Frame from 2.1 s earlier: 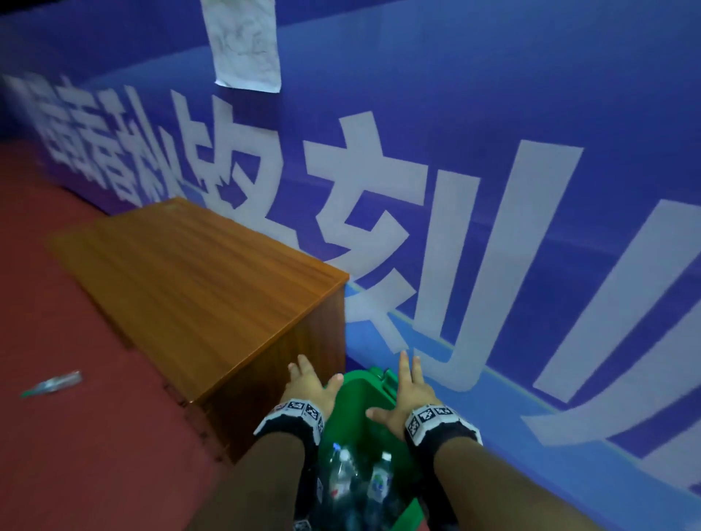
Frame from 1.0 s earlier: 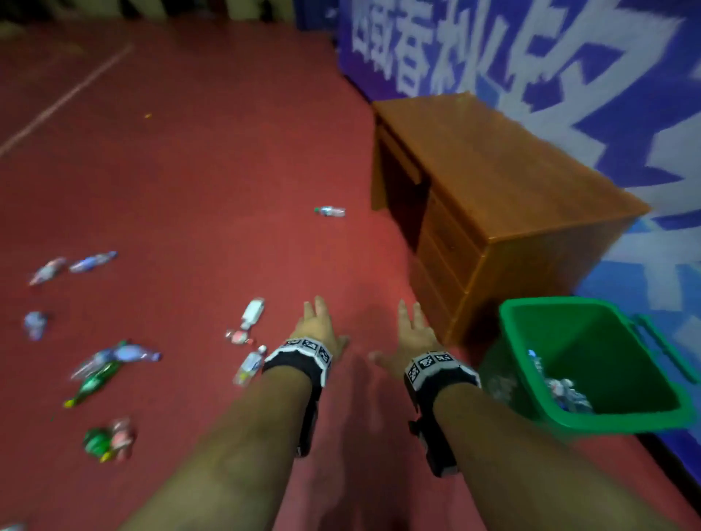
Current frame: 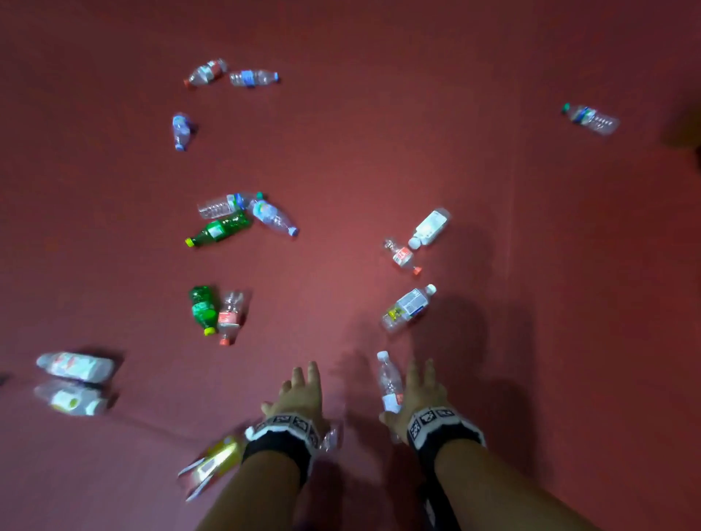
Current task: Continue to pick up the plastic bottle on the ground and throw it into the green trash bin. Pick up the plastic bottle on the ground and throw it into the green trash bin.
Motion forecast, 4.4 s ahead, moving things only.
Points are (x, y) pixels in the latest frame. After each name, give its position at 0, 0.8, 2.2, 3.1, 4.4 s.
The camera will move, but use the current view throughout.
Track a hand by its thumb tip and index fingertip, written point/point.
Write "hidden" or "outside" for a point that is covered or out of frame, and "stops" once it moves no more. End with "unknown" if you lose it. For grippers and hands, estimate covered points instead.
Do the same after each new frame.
clear plastic bottle: (328, 439) (365, 338) hidden hidden hidden
clear bottle with white cap: (390, 385) (416, 330) hidden hidden hidden
left hand: (331, 421)/(311, 358) (378, 364)/(344, 321) unknown
right hand: (378, 414)/(414, 352) (417, 367)/(451, 307) unknown

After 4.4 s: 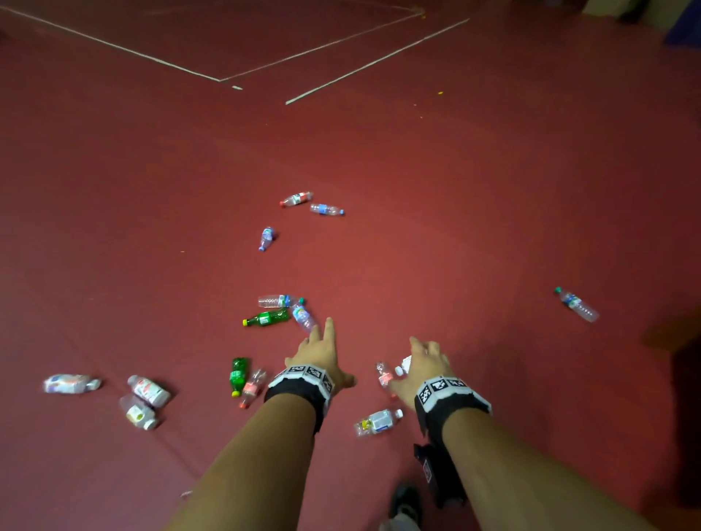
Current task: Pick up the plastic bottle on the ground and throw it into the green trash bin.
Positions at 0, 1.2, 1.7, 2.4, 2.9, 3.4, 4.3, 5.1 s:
white-capped bottle with blue and yellow label: (378, 422) (385, 404) (385, 389) (375, 359) (380, 355) (436, 347) hidden hidden
small clear cola bottle with red label: (386, 378) (386, 378) (395, 367) (396, 375) (405, 377) (468, 366) hidden hidden
square bottle with white label: (405, 365) (405, 365) (398, 349) (397, 350) (412, 353) hidden hidden hidden
left hand: (359, 382)/(328, 317) (385, 400)/(386, 391) (385, 394)/(384, 387) (379, 367)/(367, 355) (384, 363)/(372, 351) (442, 356)/(427, 340) unknown
right hand: (385, 381)/(414, 337) (387, 379)/(393, 354) (389, 368)/(400, 354) (396, 382)/(392, 363) (404, 384)/(406, 368) (462, 362)/(480, 356) unknown

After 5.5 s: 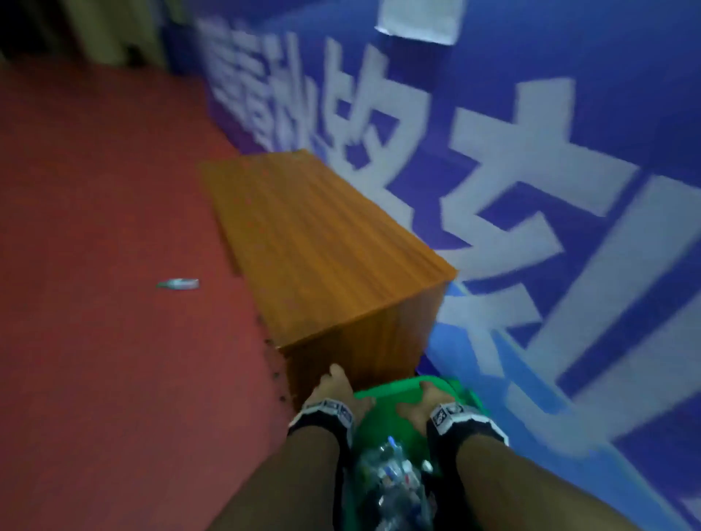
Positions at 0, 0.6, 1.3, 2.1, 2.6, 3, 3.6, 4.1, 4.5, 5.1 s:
square bottle with white label: hidden outside outside outside outside outside outside outside outside (437, 485)
clear cola bottle with red label and cap: outside outside outside outside outside outside outside (57, 455) (313, 474) (418, 432)
left hand: (373, 390)/(332, 363) outside outside outside outside outside outside outside/(41, 387) (301, 501)/(304, 429) (469, 400)/(460, 329)
right hand: (395, 402)/(415, 385) outside outside outside outside outside outside outside outside (484, 405)/(554, 428)

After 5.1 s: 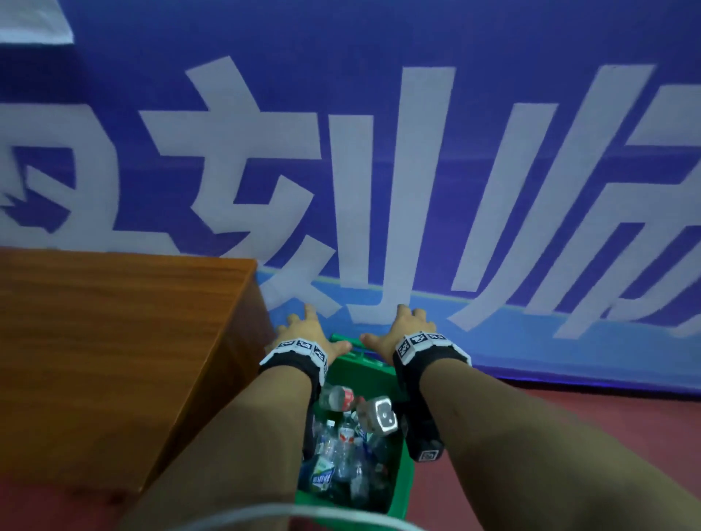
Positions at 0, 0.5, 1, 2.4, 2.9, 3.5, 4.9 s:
left hand: (350, 342)/(304, 301) (106, 481)/outside unknown
right hand: (361, 335)/(400, 311) (150, 461)/(169, 379) unknown

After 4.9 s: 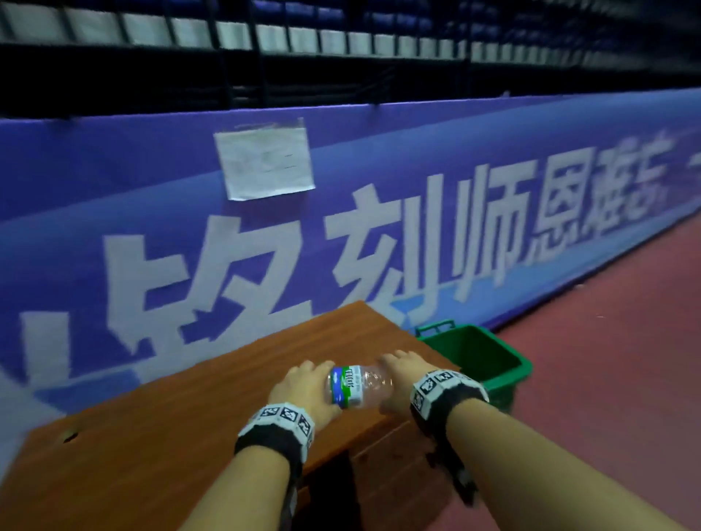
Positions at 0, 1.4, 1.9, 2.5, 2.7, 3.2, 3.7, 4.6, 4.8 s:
clear water bottle with green cap: (357, 386) (507, 287) (507, 287) hidden hidden hidden hidden hidden hidden
left hand: (344, 409)/(339, 362) (471, 290)/(454, 271) (459, 276)/(439, 264) (645, 328)/(634, 322) outside unknown
right hand: (378, 405)/(375, 357) (493, 290)/(493, 272) (478, 277)/(470, 264) (657, 375)/(625, 368) outside unknown

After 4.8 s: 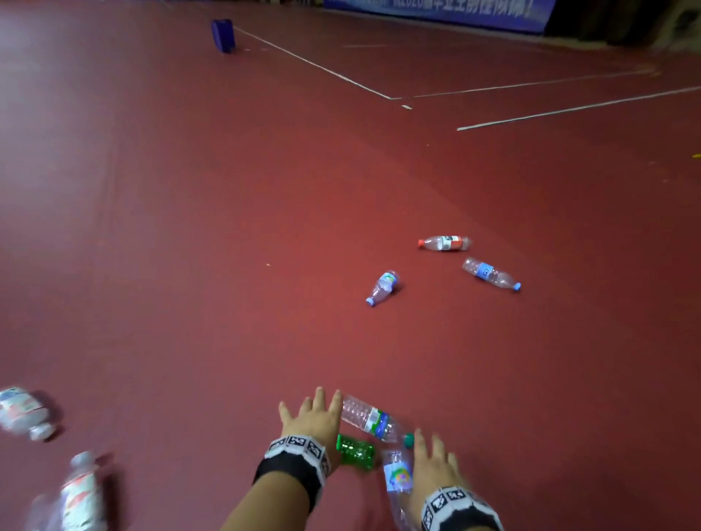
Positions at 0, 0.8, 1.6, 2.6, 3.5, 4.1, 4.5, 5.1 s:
green soda bottle with yellow cap: (353, 450) (382, 380) hidden hidden hidden hidden hidden hidden
bluish bottle with colorful label: (399, 485) (428, 399) hidden hidden hidden hidden hidden hidden
left hand: (332, 452)/(336, 383) (383, 397)/(370, 375) unknown
right hand: (403, 494)/(418, 419) (427, 429)/(450, 375) unknown

